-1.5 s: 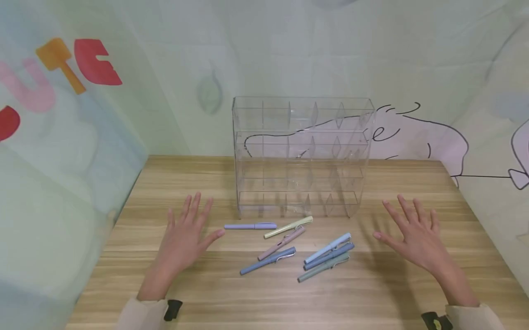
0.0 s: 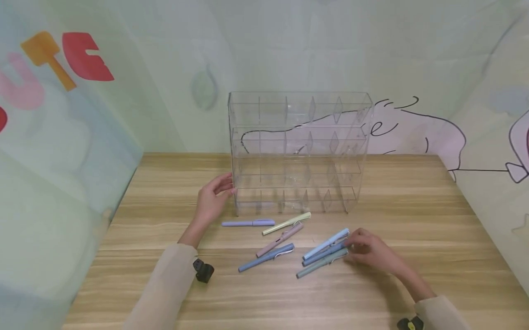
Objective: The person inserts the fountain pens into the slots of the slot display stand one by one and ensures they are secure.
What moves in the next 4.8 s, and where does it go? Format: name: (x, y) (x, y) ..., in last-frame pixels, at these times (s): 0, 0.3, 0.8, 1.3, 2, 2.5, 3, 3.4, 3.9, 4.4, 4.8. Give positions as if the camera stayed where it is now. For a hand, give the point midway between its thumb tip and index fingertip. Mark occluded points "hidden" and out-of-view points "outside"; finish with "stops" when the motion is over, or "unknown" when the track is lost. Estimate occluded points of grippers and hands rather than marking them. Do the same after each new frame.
gray-green fountain pen: (322, 264) (322, 264) (323, 264) (326, 263) (335, 247) (320, 193) (283, 166) (266, 169) (257, 171) stops
right hand: (333, 252) (332, 253) (332, 253) (337, 254) (351, 235) (334, 188) (295, 164) (274, 169) (265, 171) stops

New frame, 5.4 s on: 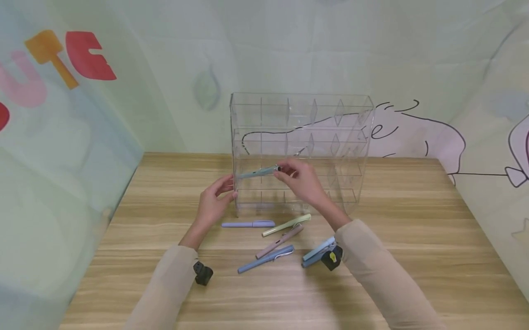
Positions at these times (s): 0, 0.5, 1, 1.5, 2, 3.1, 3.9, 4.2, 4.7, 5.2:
dark blue fountain pen: (314, 259) (314, 259) (314, 259) (314, 259) (329, 253) (329, 253) (334, 250) (336, 226) (319, 179) (301, 166)
right hand: (265, 170) (288, 183) (331, 218) (337, 240) (332, 241) (334, 246) (343, 239) (346, 219) (330, 176) (308, 165)

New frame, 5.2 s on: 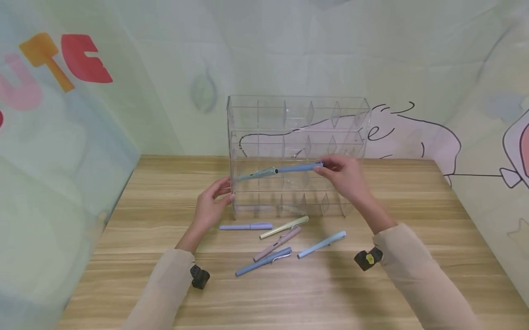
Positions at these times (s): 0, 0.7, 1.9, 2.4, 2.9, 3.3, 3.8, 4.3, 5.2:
dark blue fountain pen: (298, 168) (284, 174) stops
right hand: (306, 166) (288, 171) (289, 170) (289, 170) (297, 177) (310, 199) (323, 222) (327, 236) (329, 241)

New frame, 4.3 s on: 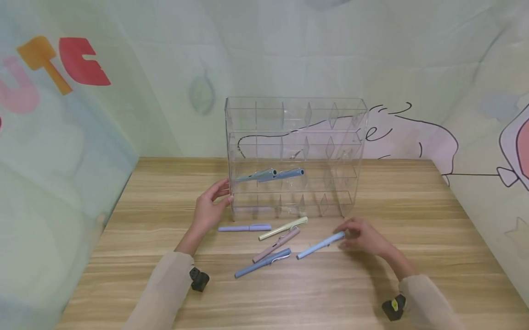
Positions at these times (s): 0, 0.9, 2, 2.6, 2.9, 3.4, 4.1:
light blue fountain pen: (321, 246) (323, 244) (342, 212) (334, 179) (327, 172) (313, 175) (311, 175)
right hand: (326, 237) (328, 242) (350, 213) (343, 183) (331, 176) (316, 177) (313, 175)

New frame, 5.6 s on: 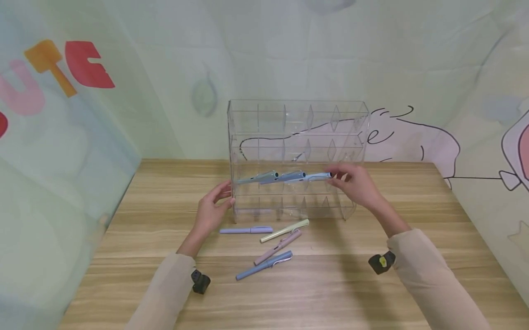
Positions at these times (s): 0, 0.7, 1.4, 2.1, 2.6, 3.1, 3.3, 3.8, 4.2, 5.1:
dark blue fountain pen: (264, 265) (264, 265) (264, 265) (264, 265) (264, 265) (264, 266) (265, 265) (271, 265) (282, 256) (330, 206)
right hand: (315, 176) (315, 175) (320, 187) (288, 243) (280, 252) (276, 255) (276, 256) (283, 255) (294, 244) (344, 202)

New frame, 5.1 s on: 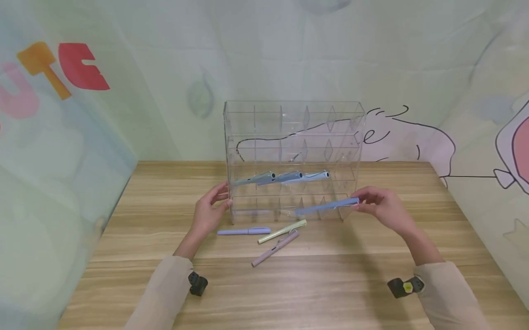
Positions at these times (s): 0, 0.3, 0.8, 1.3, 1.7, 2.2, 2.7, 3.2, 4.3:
dark blue fountain pen: (327, 206) (344, 191) (354, 179) (339, 175) (334, 176) stops
right hand: (341, 202) (358, 190) (366, 179) (345, 175) (336, 174) (336, 173) (339, 174) (339, 175) (314, 215)

